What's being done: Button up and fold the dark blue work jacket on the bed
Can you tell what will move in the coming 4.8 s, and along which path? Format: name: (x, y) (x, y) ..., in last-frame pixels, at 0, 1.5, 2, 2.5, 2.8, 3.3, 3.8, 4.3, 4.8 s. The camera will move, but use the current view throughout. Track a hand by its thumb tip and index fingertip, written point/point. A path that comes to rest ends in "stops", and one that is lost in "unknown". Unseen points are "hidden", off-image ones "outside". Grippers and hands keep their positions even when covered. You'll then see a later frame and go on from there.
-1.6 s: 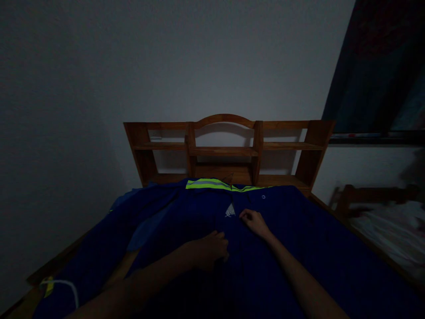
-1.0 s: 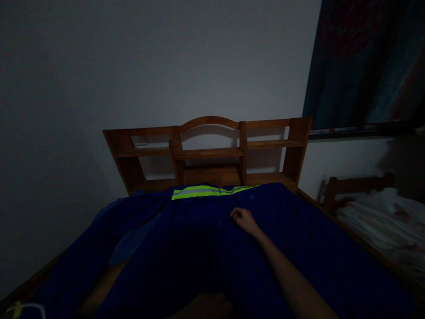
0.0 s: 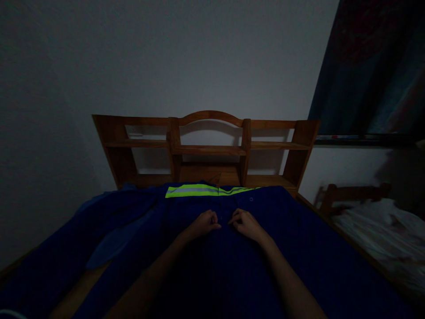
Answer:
right hand: (236, 224)/(228, 224) (227, 219)/(222, 218) (224, 221)/(221, 221) (224, 222)/(223, 222) (223, 223)/(222, 223) (224, 221)/(223, 222) (223, 220)/(224, 222) (223, 221)/(224, 222) (227, 219)/(225, 221)

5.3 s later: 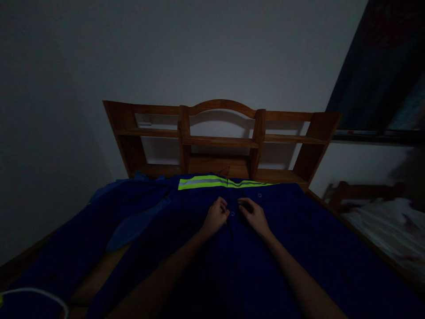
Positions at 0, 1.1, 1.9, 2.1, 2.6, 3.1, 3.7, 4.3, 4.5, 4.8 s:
dark blue work jacket with reflective stripes: (232, 232) (231, 235) (237, 261) (234, 262) (234, 264) (232, 264) (231, 262) (232, 266) stops
left hand: (226, 210)/(228, 206) (229, 211)/(226, 199) (231, 251)/(234, 253) (229, 273)/(232, 265) (233, 268)/(231, 267) (230, 273)/(235, 269) (233, 264)/(232, 263) (233, 270)/(233, 269) stops
right hand: (243, 207)/(239, 201) (236, 214)/(237, 202) (259, 306)/(243, 286) (254, 297)/(240, 285) (251, 284)/(242, 267) (241, 271)/(239, 268) (239, 276)/(240, 273) (241, 274)/(240, 272) (241, 272)/(239, 271) (240, 269)/(239, 269)

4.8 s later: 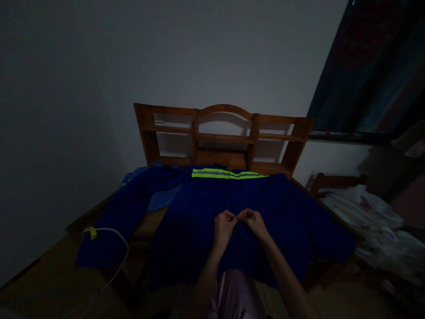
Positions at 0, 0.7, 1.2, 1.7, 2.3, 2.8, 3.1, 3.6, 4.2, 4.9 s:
dark blue work jacket with reflective stripes: (235, 217) (234, 216) (234, 216) (234, 212) (238, 202) (237, 202) (237, 201) stops
left hand: (235, 218)/(236, 219) (239, 220)/(237, 217) (212, 206)/(212, 204) (179, 201)/(176, 202) (211, 195)/(209, 186) (234, 211)/(232, 208) (234, 206)/(235, 207) (235, 210)/(238, 210) stops
right hand: (241, 216)/(240, 218) (240, 215)/(240, 216) (271, 212)/(269, 203) (293, 209)/(296, 210) (264, 206)/(262, 196) (248, 210)/(242, 209) (246, 207)/(241, 204) (244, 207)/(240, 208) stops

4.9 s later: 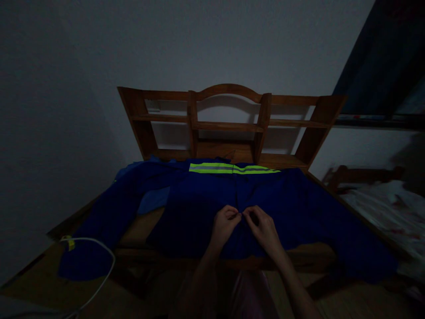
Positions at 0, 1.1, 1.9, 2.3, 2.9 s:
dark blue work jacket with reflective stripes: (238, 203) (239, 204) (240, 204) (240, 210) (241, 215)
left hand: (241, 215)/(239, 214) (247, 221)/(241, 215) (240, 212)/(241, 214) (246, 255)/(249, 240) (244, 265)/(249, 271)
right hand: (248, 214)/(245, 215) (249, 213)/(248, 215) (266, 226)/(262, 223) (269, 268)/(264, 260) (270, 276)/(259, 259)

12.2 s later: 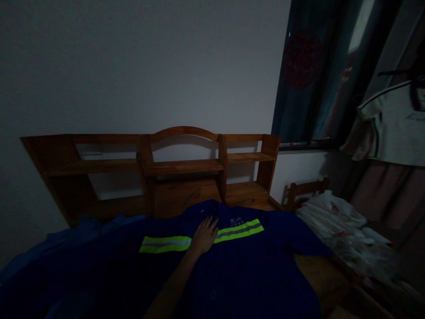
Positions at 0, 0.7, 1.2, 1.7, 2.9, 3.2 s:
dark blue work jacket with reflective stripes: (216, 275) (217, 274) (216, 282) (201, 278) (195, 288) (196, 287)
left hand: (218, 229)/(219, 219) (217, 229)/(218, 219) (204, 217)/(211, 215) (141, 239)/(152, 240) (165, 271)/(164, 264) (147, 275)/(147, 275)

